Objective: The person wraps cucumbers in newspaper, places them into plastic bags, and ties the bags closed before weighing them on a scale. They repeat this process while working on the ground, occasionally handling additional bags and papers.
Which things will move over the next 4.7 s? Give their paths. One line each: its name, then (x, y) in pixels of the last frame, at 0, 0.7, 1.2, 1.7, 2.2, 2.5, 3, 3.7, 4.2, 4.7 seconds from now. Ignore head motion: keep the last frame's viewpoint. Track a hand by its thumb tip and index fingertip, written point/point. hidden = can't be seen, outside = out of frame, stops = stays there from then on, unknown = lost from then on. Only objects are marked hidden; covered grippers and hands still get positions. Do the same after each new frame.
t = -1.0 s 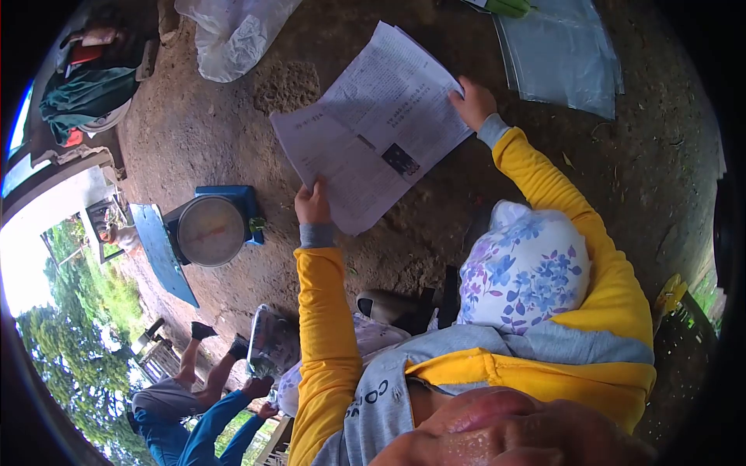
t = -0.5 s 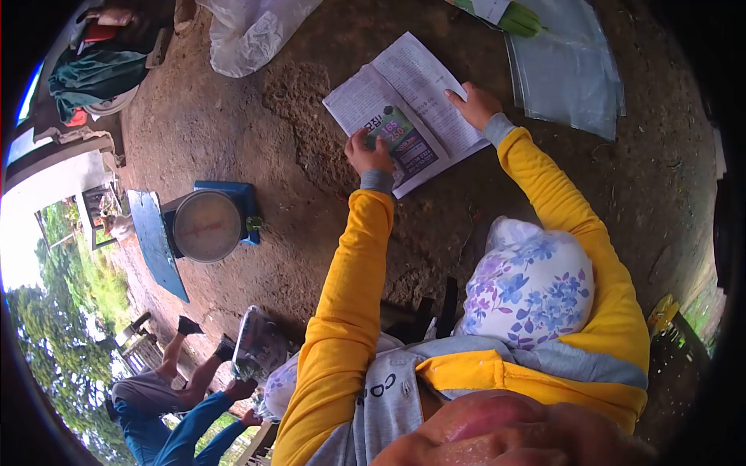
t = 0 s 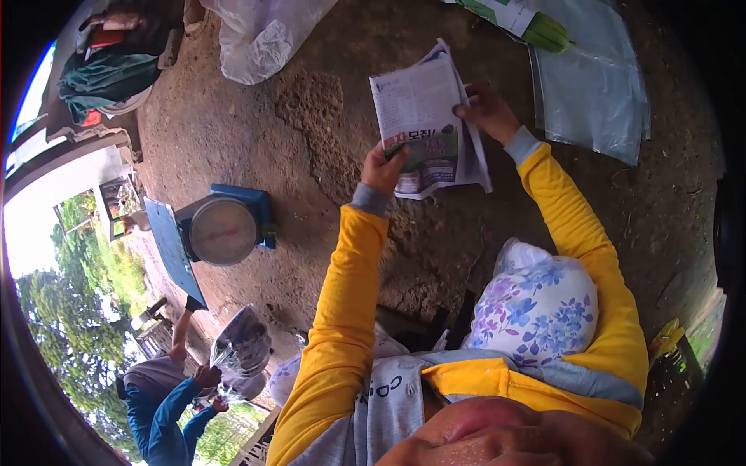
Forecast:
folded newspaper with colorful ad: (428, 122) (440, 93) (438, 97) (518, 184) (389, 199) stops
large whitish plastic bag holding newspapers: (266, 33) (273, 16) (300, 50) (366, 151) (355, 145) stops
long green cucumber: (530, 26) (530, 26) (530, 26) (530, 26) (530, 26) (506, 11) (491, 68) (416, 242) (423, 199) (449, 205)
newspaper wrapping sheet with green print: (501, 12) (501, 12) (501, 12) (501, 12) (501, 12) outside (477, 52) (419, 212) (409, 186) (414, 198)
left hand: (404, 148)/(405, 139) (295, 41)/(265, 18) (358, 102)/(350, 104) (377, 223)/(367, 203) (356, 255)/(348, 247) (397, 242)/(389, 226) (436, 214)/(417, 183) (384, 241)/(407, 213) (392, 210)/(420, 188) (409, 210)/(406, 204)
right hand: (455, 113)/(463, 97) (457, 85)/(454, 65) (458, 85)/(456, 64) (548, 122)/(533, 104) (435, 77)/(437, 47) (511, 41)/outside (505, 120)/(527, 78) (463, 220)/(462, 213) (462, 271)/(459, 217) (469, 265)/(451, 224)

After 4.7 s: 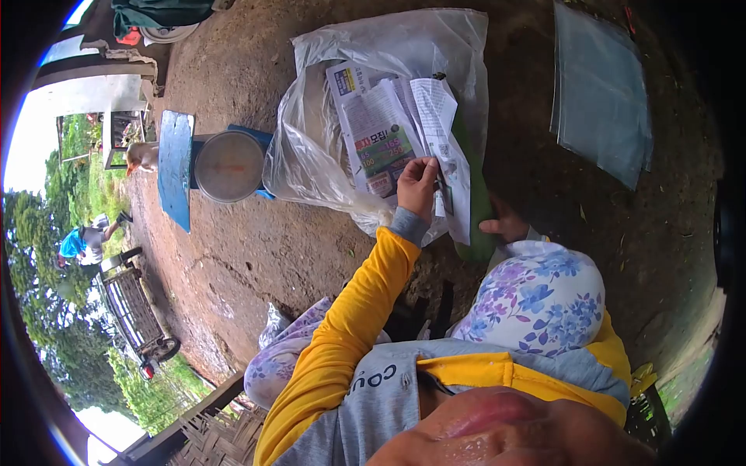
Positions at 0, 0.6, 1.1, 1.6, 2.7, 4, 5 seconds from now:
long green cucumber: (469, 175) (416, 175) (446, 183) (507, 197) hidden hidden hidden
newspaper wrapping sheet with green print: (443, 151) (392, 169) (422, 150) (453, 176) (409, 126) (437, 128) (437, 128)
left hand: (435, 163)/(432, 160) (397, 174)/(389, 160) (426, 170)/(420, 172) (441, 187)/(434, 165) (385, 153)/(379, 130) (407, 173)/(382, 138) (472, 192)/(468, 156)
right hand: (483, 227)/(468, 190) (437, 224)/(434, 178) (451, 226)/(450, 192) (524, 271)/(521, 234) (601, 247)/(608, 236) (628, 126)/(648, 135) (626, 108)/(632, 104)

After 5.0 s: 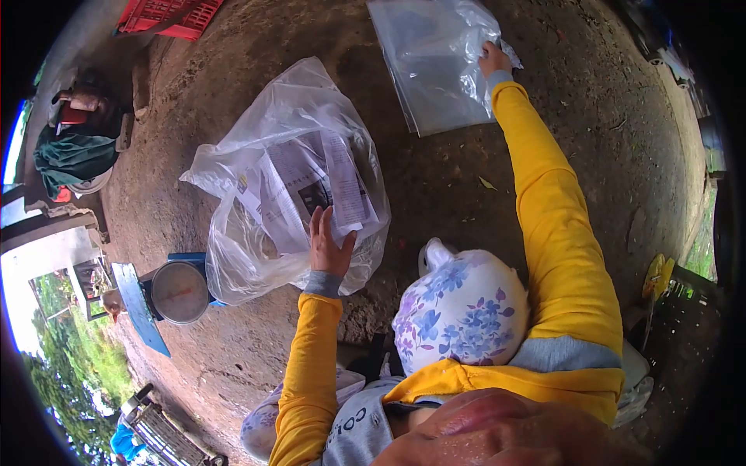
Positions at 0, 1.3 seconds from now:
stack of clear plastic bags: (441, 64) (419, 133)
left hand: (351, 235)/(329, 208) (423, 182)/(396, 172)
right hand: (479, 56)/(483, 47) (457, 167)/(460, 139)

